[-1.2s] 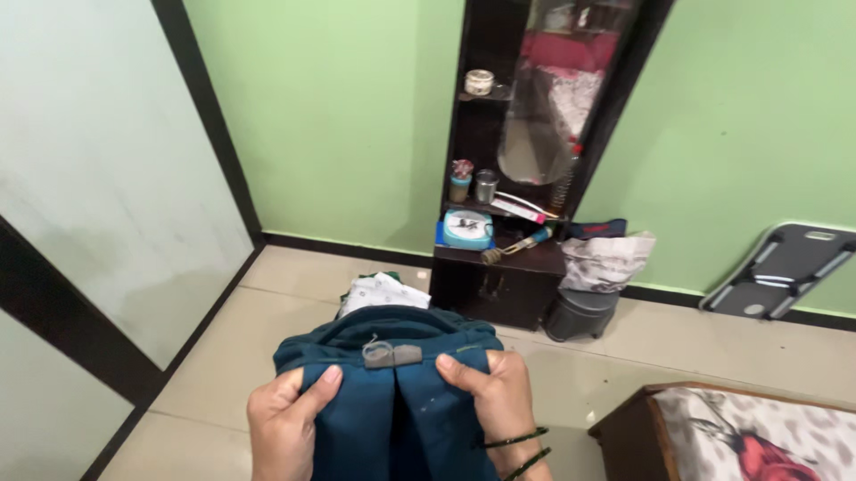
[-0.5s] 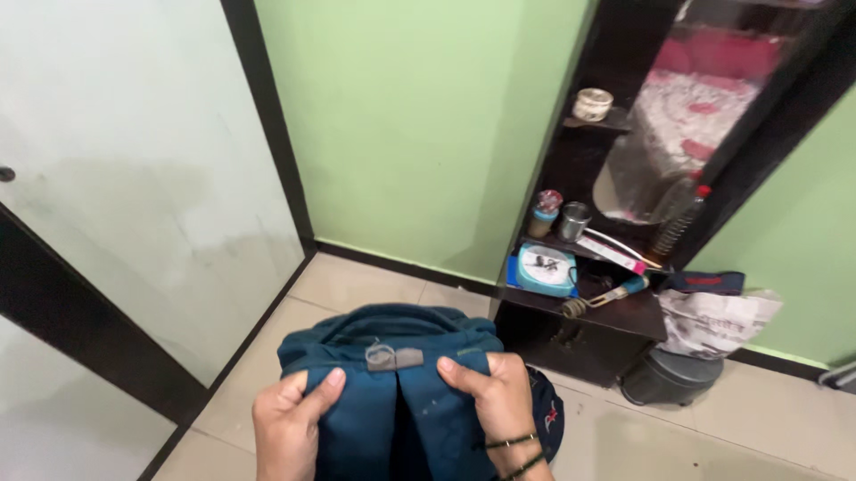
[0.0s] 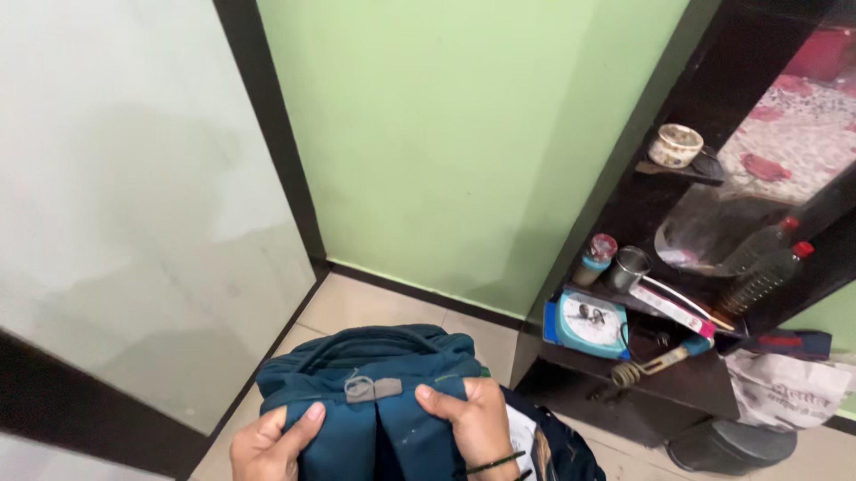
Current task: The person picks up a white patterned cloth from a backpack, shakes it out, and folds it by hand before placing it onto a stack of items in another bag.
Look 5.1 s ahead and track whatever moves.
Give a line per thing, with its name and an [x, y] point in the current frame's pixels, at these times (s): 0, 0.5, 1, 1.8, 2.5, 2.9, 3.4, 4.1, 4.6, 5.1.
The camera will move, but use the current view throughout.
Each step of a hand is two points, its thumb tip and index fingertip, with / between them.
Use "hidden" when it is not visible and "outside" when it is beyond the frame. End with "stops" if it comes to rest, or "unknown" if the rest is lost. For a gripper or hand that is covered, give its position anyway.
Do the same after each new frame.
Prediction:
teal backpack: [374, 401] [407, 235] [421, 203] [450, 224] [504, 307] [512, 289] [531, 271] [546, 257] stops
left hand: [318, 413]/[322, 412] [371, 265]/[377, 267] [403, 207]/[377, 211] [440, 225]/[421, 223] [483, 312]/[483, 313] [494, 288]/[496, 291] [507, 289]/[493, 274] [524, 259]/[502, 236] [539, 243]/[517, 217] [623, 326]/[626, 262]
right hand: [420, 396]/[425, 409] [445, 260]/[443, 265] [454, 235]/[456, 244] [473, 260]/[476, 267] [515, 341]/[515, 358] [528, 322]/[541, 344] [524, 292]/[558, 300] [550, 273]/[576, 282] [566, 282]/[606, 298] [652, 434]/outside

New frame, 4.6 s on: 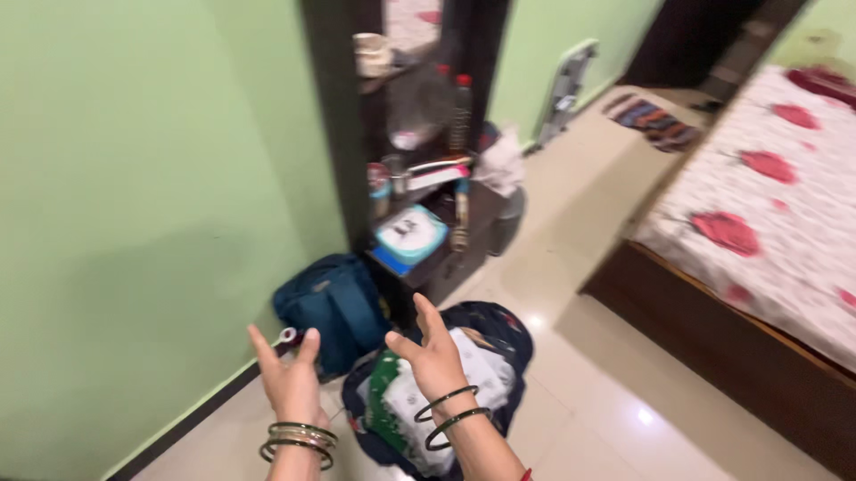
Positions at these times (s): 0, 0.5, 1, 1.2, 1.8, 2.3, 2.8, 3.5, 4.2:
left hand: [317, 332]/[250, 330] [504, 342]/[433, 284] [825, 421]/[734, 332] outside outside outside outside unknown
right hand: [392, 339]/[418, 300] [619, 397]/[645, 355] outside outside outside outside unknown

